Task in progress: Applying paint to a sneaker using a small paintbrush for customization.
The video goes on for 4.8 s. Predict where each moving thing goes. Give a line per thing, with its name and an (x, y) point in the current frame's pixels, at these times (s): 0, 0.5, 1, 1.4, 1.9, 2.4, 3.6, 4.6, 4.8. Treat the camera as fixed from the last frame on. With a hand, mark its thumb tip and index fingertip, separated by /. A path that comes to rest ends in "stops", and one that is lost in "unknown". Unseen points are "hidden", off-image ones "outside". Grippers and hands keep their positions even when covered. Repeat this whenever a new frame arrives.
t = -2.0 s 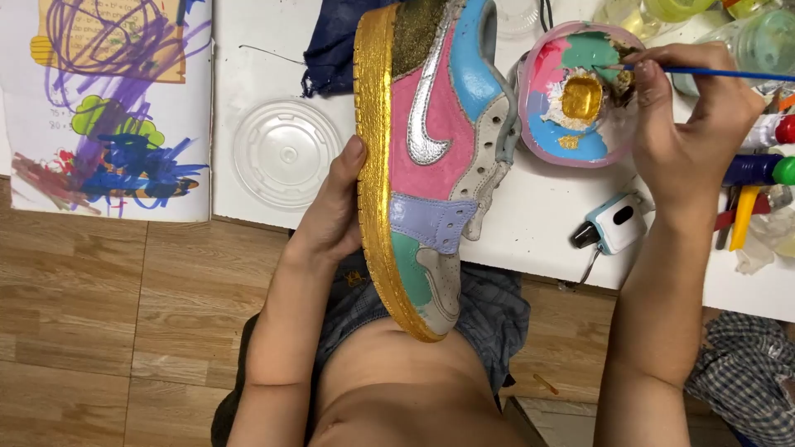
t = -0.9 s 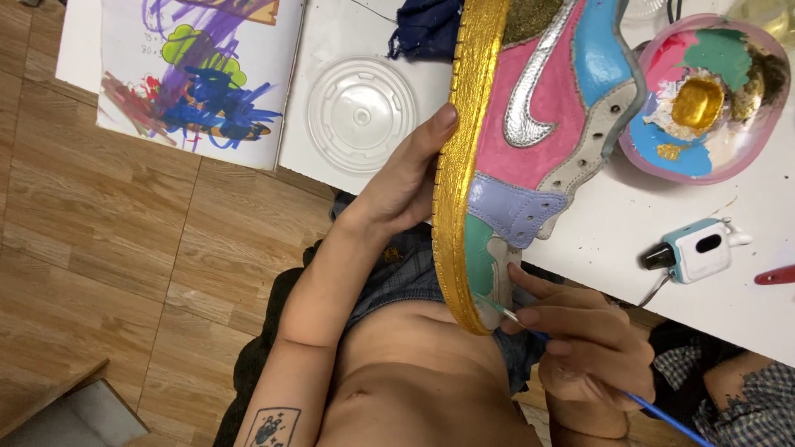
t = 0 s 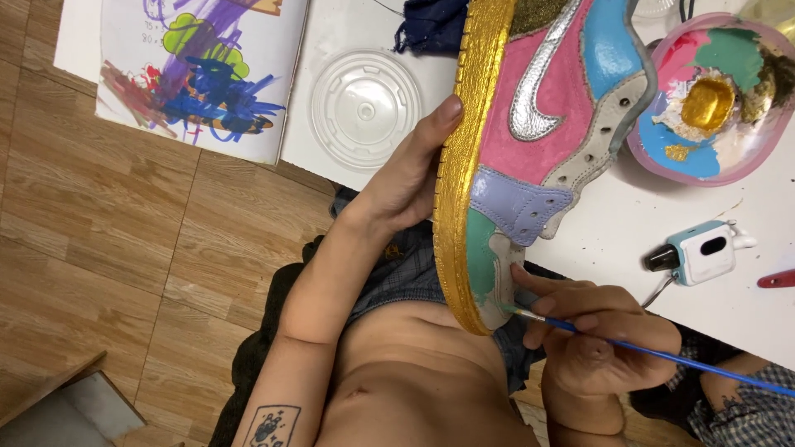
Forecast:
small blue paintbrush: (646, 350) (646, 347) (647, 356) (649, 369) (619, 378) (629, 380) (604, 381) (569, 393) (550, 390)
right hand: (600, 342)/(600, 326) (603, 340)/(605, 322) (597, 337)/(596, 320) (604, 351)/(602, 332) (573, 358)/(569, 338) (595, 363)/(581, 346) (577, 370)/(578, 345) (545, 383)/(560, 371) (523, 376)/(534, 363)

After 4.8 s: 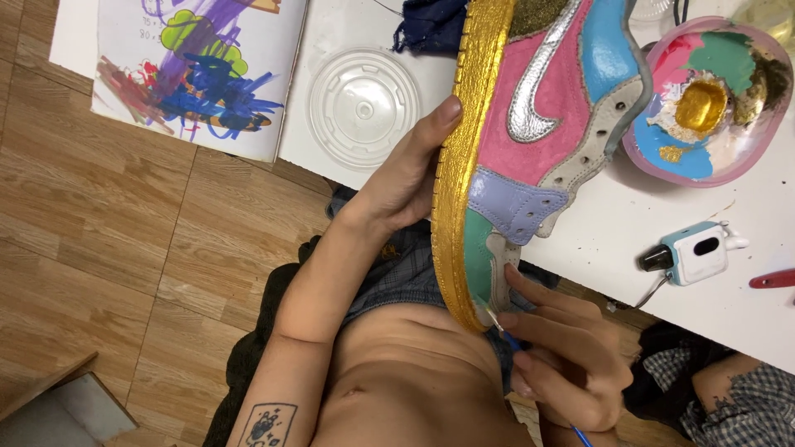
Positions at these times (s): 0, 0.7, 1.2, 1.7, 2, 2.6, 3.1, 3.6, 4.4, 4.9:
small blue paintbrush: (547, 387) (545, 386) (547, 398) (543, 391) (543, 399) (556, 388) (565, 390) (609, 379) (595, 378) (605, 376)
right hand: (520, 374)/(531, 361) (527, 378)/(537, 371) (522, 367)/(535, 372) (521, 376)/(528, 375) (518, 362)/(535, 382) (529, 366)/(546, 372) (537, 373)/(545, 358) (590, 373)/(578, 350) (563, 366)/(554, 339) (599, 382)/(580, 347)

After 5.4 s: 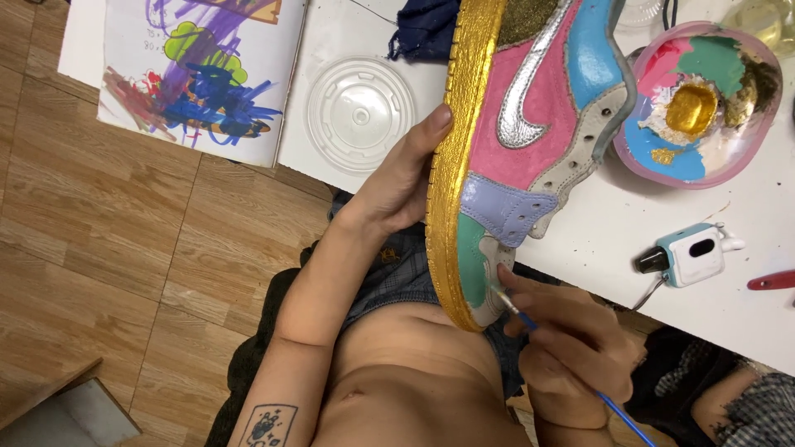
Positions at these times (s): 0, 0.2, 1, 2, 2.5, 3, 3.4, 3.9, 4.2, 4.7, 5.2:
multicolored painted sneaker: (519, 151) (521, 153) (411, 118) (457, 99) (451, 100) (458, 109) (459, 108) (465, 110) (466, 109) (469, 109) (473, 107)
small blue paintbrush: (578, 372) (618, 382) (789, 373) outside outside (751, 315) (727, 341) (727, 335) (724, 340) (733, 326) (735, 343)
left hand: (448, 113)/(500, 93) (452, 116)/(501, 101) (369, 213)/(394, 125) (361, 93)/(446, 29) (357, 113)/(439, 48) (359, 111)/(431, 53) (366, 110)/(429, 55) (374, 111)/(433, 56) (375, 109)/(435, 52) (377, 109)/(434, 53) (386, 105)/(441, 58)
right hand: (541, 368)/(542, 332) (588, 376)/(560, 351) (794, 381)/(778, 358) (774, 55)/(787, 63) outside (723, 311)/(661, 290) (675, 308)/(647, 297) (682, 304)/(649, 287) (674, 302)/(640, 284) (690, 289)/(656, 290) (699, 312)/(664, 301)

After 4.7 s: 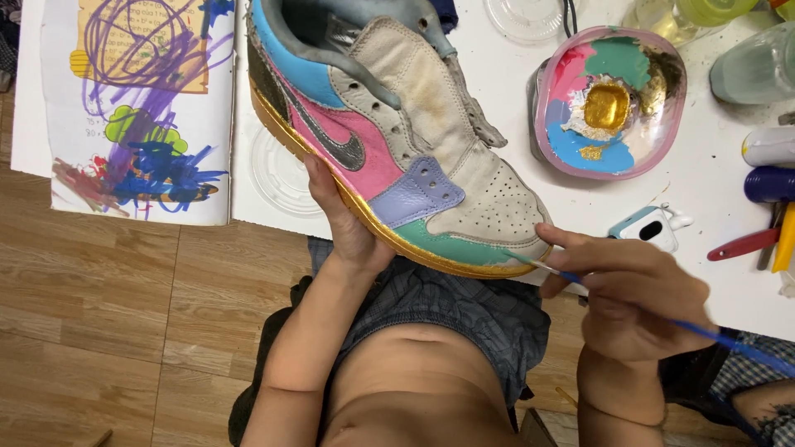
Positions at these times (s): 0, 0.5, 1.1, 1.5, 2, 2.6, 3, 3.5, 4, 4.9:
small blue paintbrush: (658, 315) (655, 333) (653, 353) (650, 357) (646, 360) (652, 353) (650, 350) (653, 348) stops
left hand: (305, 164)/(356, 100) (313, 160)/(362, 105) (313, 160)/(363, 100) (318, 156)/(371, 102) stops
right hand: (615, 286)/(592, 289) (619, 309)/(593, 301) (588, 312)/(575, 309) (585, 313)/(575, 311) (577, 315)/(572, 315) (611, 331)/(582, 320) (604, 325)/(568, 311) (610, 323)/(570, 315) (604, 330)/(577, 319) (592, 318)/(563, 313)

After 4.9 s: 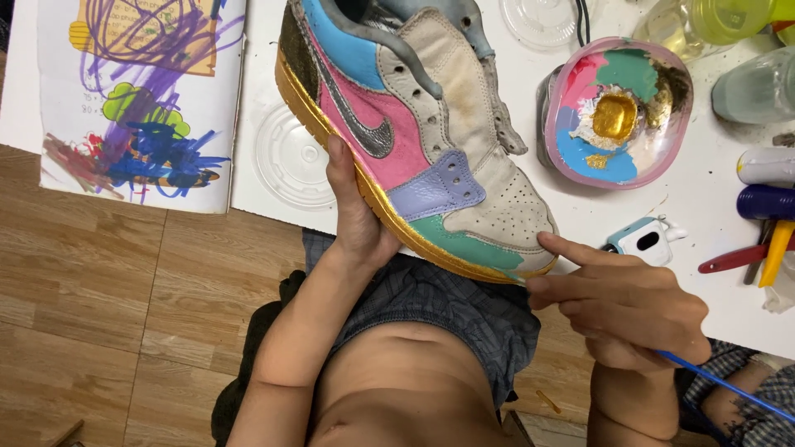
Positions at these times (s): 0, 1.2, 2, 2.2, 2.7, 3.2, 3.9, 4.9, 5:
small blue paintbrush: (656, 350) (653, 355) (641, 358) (653, 353) (655, 340) (655, 353) (664, 333) (761, 101) (740, 98)
right hand: (601, 323)/(569, 318) (600, 325)/(584, 328) (575, 321)/(573, 322) (601, 329)/(594, 322) (619, 328)/(595, 315) (595, 322)/(584, 313) (618, 314)/(584, 299) (689, 65)/(686, 73) (677, 67)/(675, 77)

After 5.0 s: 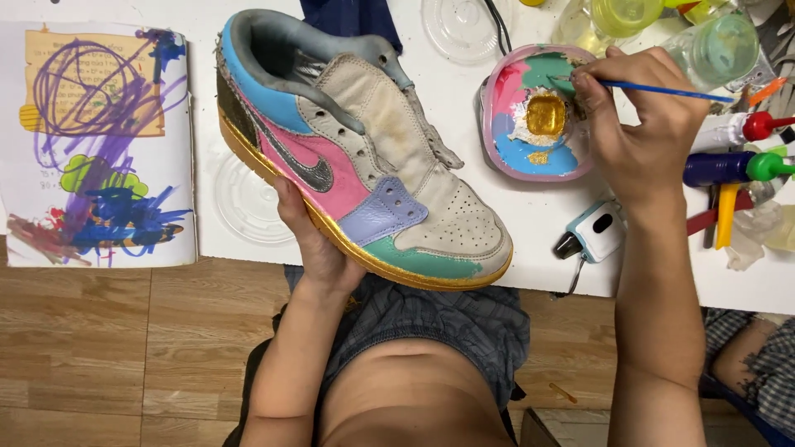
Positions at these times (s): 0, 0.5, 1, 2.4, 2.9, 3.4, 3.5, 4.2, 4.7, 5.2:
small blue paintbrush: (641, 87) (672, 69) (664, 217) (622, 302) (618, 316) (616, 329) (616, 331) (618, 326) stops
right hand: (583, 67)/(584, 75) (609, 60)/(607, 71) (668, 205)/(656, 205) (587, 308)/(562, 295) (582, 318)/(557, 303) (568, 319)/(538, 306) (575, 320)/(543, 304) (582, 321)/(559, 308) (586, 318)/(560, 307) (572, 312)/(551, 298)

